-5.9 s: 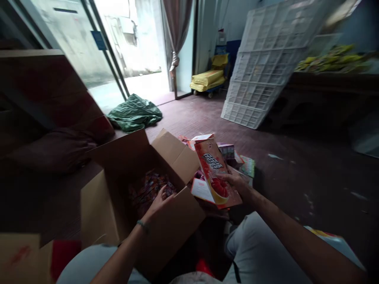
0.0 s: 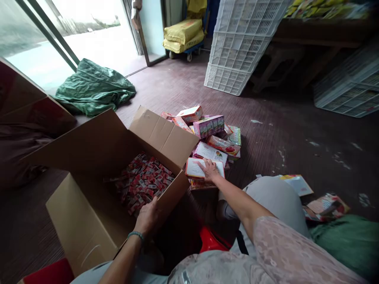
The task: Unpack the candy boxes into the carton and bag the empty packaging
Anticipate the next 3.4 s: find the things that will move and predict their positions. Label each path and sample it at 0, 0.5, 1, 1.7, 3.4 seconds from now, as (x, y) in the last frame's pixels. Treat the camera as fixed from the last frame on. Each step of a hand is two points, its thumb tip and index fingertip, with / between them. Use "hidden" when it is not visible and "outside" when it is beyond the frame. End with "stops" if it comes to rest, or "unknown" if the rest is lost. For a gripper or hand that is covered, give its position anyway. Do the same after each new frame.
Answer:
large open brown carton: (121, 193) (106, 211) stops
orange and white candy box: (204, 169) (225, 175) (121, 192) (111, 190) (130, 176)
left hand: (157, 211)/(158, 202) (167, 206)/(162, 191) (106, 192)/(117, 173) (82, 185)/(108, 173) (77, 188)/(79, 197)
right hand: (203, 181)/(197, 162) (220, 169)/(216, 160) unknown

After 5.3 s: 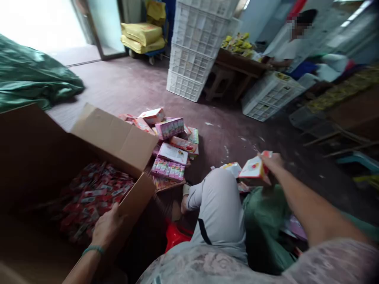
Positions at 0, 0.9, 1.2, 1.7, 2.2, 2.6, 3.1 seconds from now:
large open brown carton: (80, 197) (72, 194) (70, 200) (75, 198) (67, 217) outside outside
orange and white candy box: (256, 170) (242, 191) (242, 191) (242, 191) hidden hidden hidden
purple passion fruit candy box: (168, 169) (168, 167) (168, 168) (169, 172) (180, 176) (67, 218) (22, 226)
left hand: (128, 212)/(122, 211) (126, 212)/(122, 209) (126, 214)/(121, 208) (126, 213)/(123, 208) (136, 207)/(127, 195) (28, 227)/(61, 217) outside
right hand: (260, 159)/(270, 158) (168, 180)/(170, 164) (167, 180)/(170, 165) (169, 185)/(169, 166) (177, 179)/(181, 163) (73, 186)/(85, 174) (21, 175)/(23, 186)

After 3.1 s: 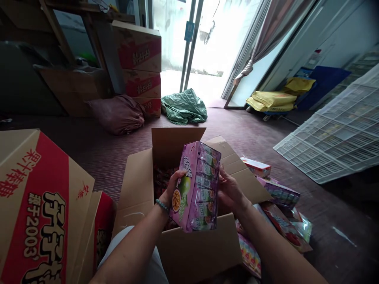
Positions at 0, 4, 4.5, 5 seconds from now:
large open brown carton: (187, 201) (187, 201) (187, 201) (194, 185)
purple passion fruit candy box: (197, 187) hidden (244, 195) hidden
right hand: (218, 166)/(207, 168) (196, 185)/(190, 195) (252, 203)/(249, 201) unknown

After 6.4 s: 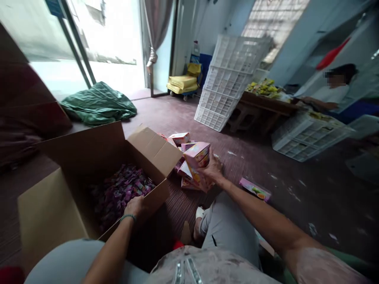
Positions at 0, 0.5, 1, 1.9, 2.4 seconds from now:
large open brown carton: (107, 189) (106, 204) (125, 203) (141, 198) (150, 196)
pink and yellow grapefruit candy box: (200, 166) (181, 163) (159, 165) (156, 171) (134, 184)
left hand: (146, 208)/(145, 204) (132, 229)/(128, 214) (139, 217)/(135, 211) unknown
right hand: (195, 169)/(210, 148) (192, 152)/(192, 146) (165, 157)/(163, 153) (160, 154)/(155, 156) unknown

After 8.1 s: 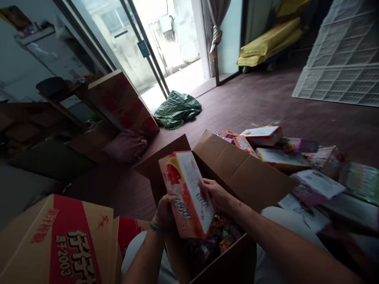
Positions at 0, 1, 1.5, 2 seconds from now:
orange and white candy box: (187, 194) (180, 220) (178, 206) (192, 200)
right hand: (197, 182)/(193, 183) (190, 195)/(197, 198) (192, 174)/(197, 181) (208, 172)/(209, 174)

